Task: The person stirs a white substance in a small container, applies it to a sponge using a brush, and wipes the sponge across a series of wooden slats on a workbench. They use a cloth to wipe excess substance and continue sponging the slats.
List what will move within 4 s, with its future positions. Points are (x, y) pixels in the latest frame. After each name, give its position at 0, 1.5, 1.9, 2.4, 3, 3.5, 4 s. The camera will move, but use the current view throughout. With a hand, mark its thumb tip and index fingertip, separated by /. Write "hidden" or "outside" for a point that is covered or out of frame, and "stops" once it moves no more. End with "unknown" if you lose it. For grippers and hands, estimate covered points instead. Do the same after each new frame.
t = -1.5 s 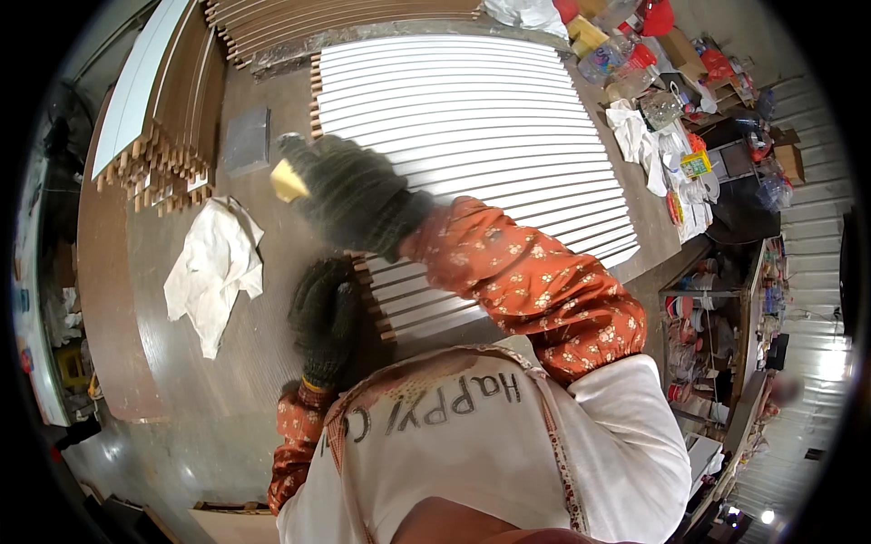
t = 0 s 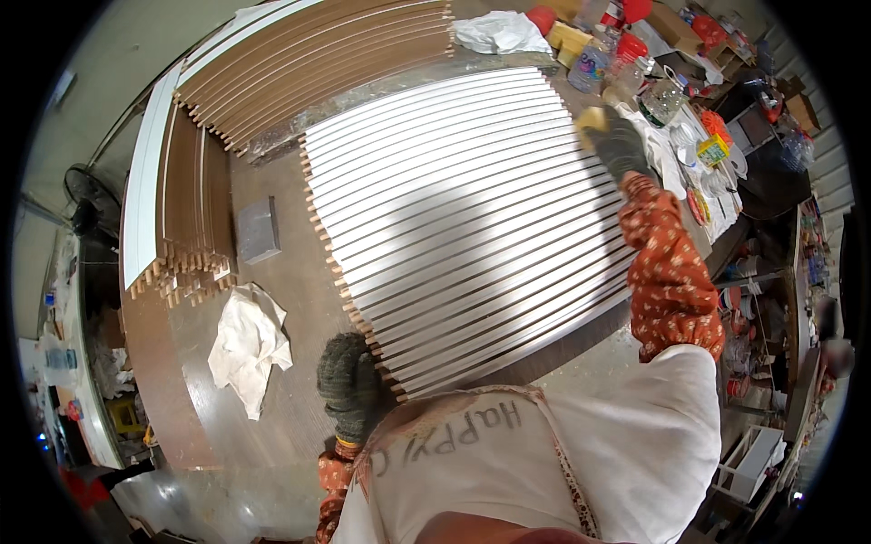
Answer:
yellow sponge: (589, 125) (480, 86) (262, 177) (543, 71) (289, 128) (412, 76) (583, 72)
left hand: (362, 359)/(361, 345) (370, 360)/(366, 345) (373, 358)/(368, 343) (375, 364)/(369, 346) (375, 354)/(371, 341) (358, 358)/(355, 342) (342, 354)/(334, 341)
right hand: (576, 129)/(594, 106) (477, 87)/(491, 70) (277, 184)/(280, 160) (542, 75)/(556, 57) (309, 129)/(318, 111) (410, 86)/(417, 67) (567, 75)/(586, 59)

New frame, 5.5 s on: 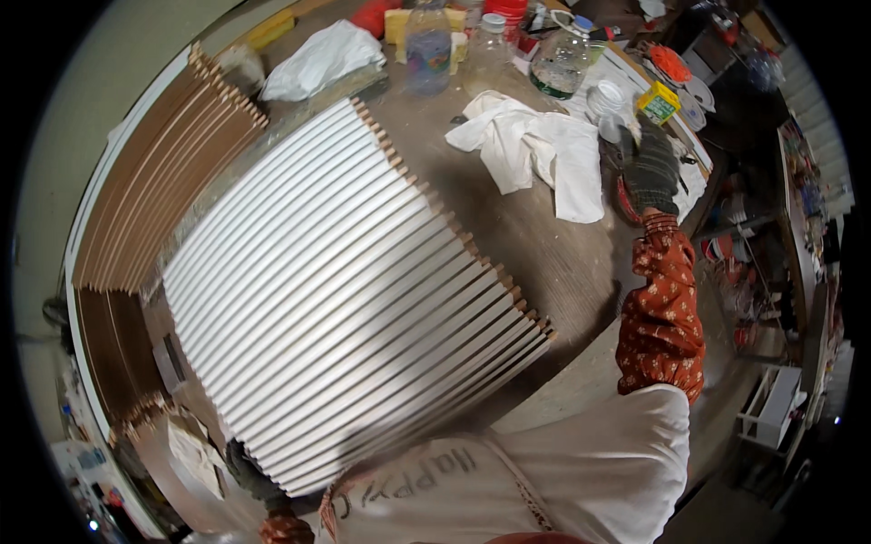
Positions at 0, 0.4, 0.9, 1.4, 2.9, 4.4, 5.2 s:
white wiping cloth: (536, 150) (528, 111) (500, 310) (473, 360) (518, 339) (360, 415) (265, 495)
left hand: (236, 453)/(231, 443) (245, 452)/(232, 437) (326, 450)/(310, 423) (345, 459)/(314, 419) (354, 471)/(314, 436) (399, 398)/(368, 381) (273, 484)/(264, 481)
right hand: (618, 134)/(638, 116) (532, 113)/(539, 95) (533, 327)/(524, 271) (446, 358)/(446, 333) (533, 349)/(568, 319) (450, 353)/(407, 321) (444, 390)/(402, 327)

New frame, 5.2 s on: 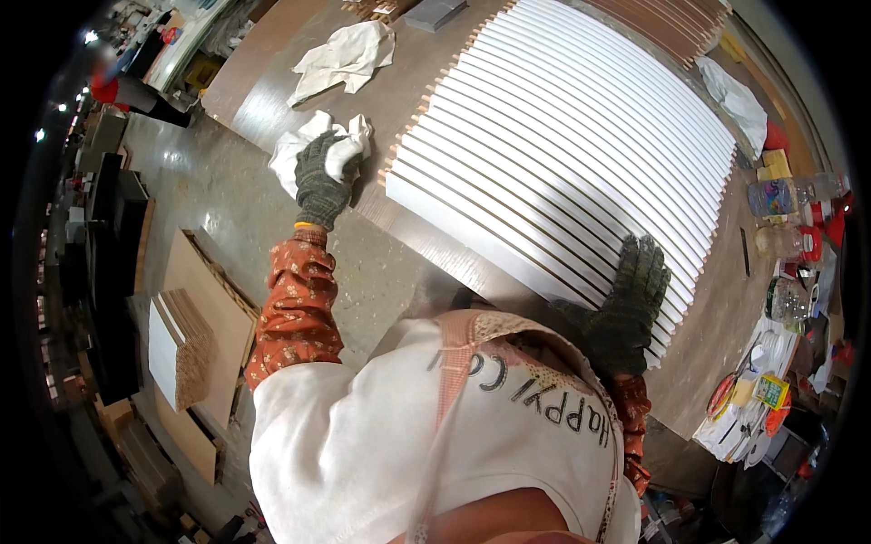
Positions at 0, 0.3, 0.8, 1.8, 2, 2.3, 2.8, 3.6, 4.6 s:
white wiping cloth: (321, 151) (329, 81) (424, 108) (500, 81) (382, 51) (445, 102) (594, 173) (479, 60) (561, 107)
left hand: (348, 154)/(345, 143) (361, 104)/(362, 96) (442, 116)/(442, 105) (511, 97)/(520, 72) (396, 66)/(402, 46) (449, 96)/(451, 79) (593, 187)/(615, 156) (494, 71)/(492, 58) (575, 105)/(586, 96)
right hand: (577, 294)/(636, 240) (569, 295)/(630, 240) (552, 291)/(633, 235) stops

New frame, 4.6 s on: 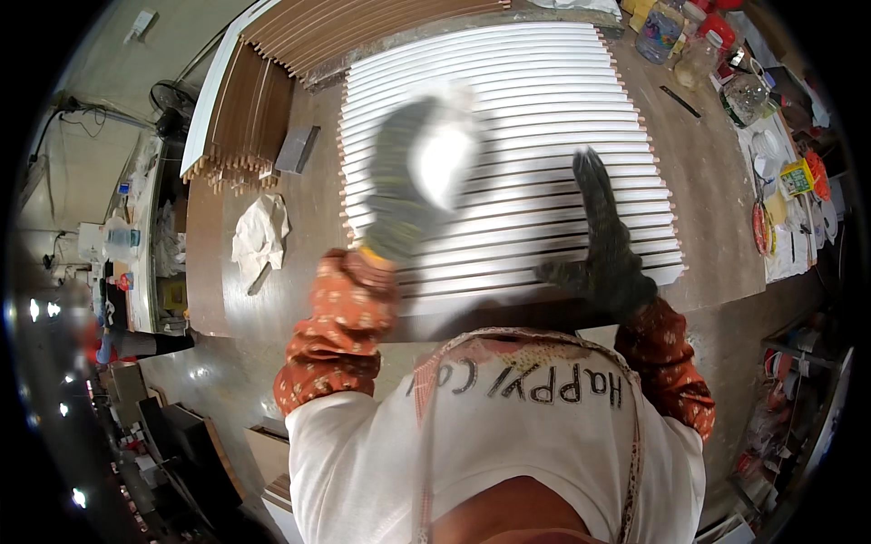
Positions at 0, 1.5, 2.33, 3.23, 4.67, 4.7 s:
white wiping cloth: (442, 150) (658, 129) (679, 145) (532, 162) (637, 180) (650, 178)
left hand: (450, 139)/(453, 122) (425, 167)/(418, 130) (429, 162)/(418, 125) (427, 194)/(422, 146) (428, 214)/(426, 172) (428, 214)/(426, 172)
right hand: (542, 268)/(578, 163) (619, 128)/(595, 113) (673, 150)/(656, 129) (547, 179)/(534, 151) (638, 183)/(626, 171) (651, 180)/(640, 168)

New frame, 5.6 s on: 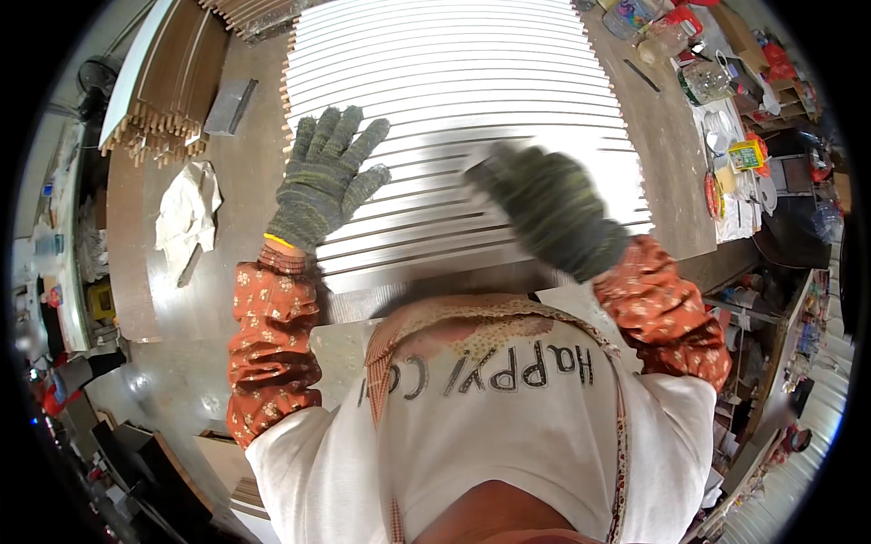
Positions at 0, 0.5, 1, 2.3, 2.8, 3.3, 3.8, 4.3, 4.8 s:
white wiping cloth: (578, 177) (714, 188) (692, 207) (696, 130) (492, 175) (380, 68) (426, 0) outside outside
left hand: (382, 173)/(385, 125) (171, 310)/(47, 235) unknown
right hand: (519, 193)/(488, 166) (695, 207)/(700, 181) (716, 227)/(725, 204) (731, 191)/(752, 172) (517, 190)/(504, 163) (420, 67)/(397, 43) (470, 11)/outside (500, 6)/outside outside

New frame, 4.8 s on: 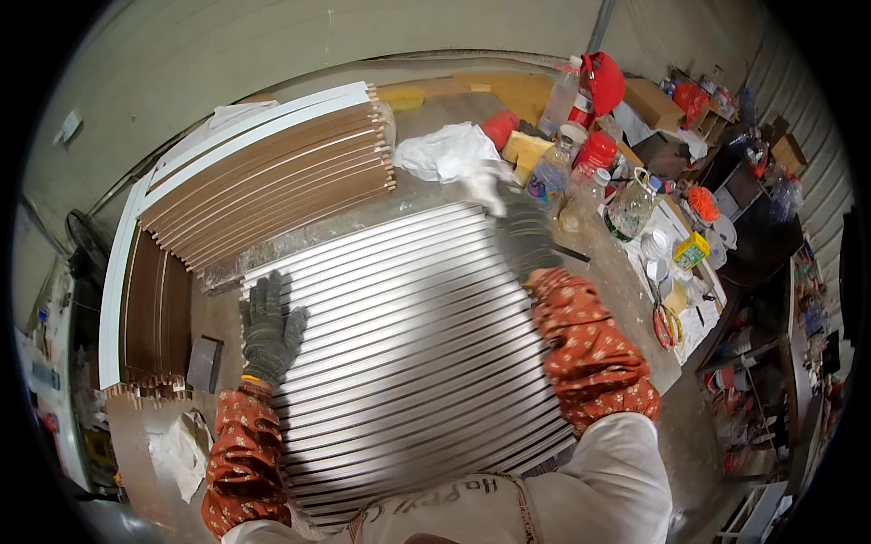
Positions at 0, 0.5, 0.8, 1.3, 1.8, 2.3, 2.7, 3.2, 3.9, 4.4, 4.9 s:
yellow sponge: (675, 298) (675, 298) (675, 298) (677, 295) (679, 293) (582, 228) (462, 222) (470, 216) (416, 229) (516, 207) (513, 211)
white wiping cloth: (487, 188) (306, 230) (277, 258) (238, 271) (235, 275) (243, 277) (246, 276) (249, 275) (237, 282) (251, 273) (251, 273)
left hand: (294, 315)/(276, 278) (319, 248)/(312, 231) (293, 272)/(286, 251) (238, 285)/(220, 277) (241, 290)/(229, 273) (248, 293)/(231, 279) unknown
right hand: (480, 204)/(471, 199) (361, 275)/(373, 227) (375, 273)/(390, 234) (662, 289)/(672, 279) (671, 291)/(687, 295) (590, 241)/(602, 211) (480, 230)/(479, 198) (492, 225)/(482, 192) (445, 237)/(425, 209) (509, 212)/(507, 191) (505, 225)/(510, 194)

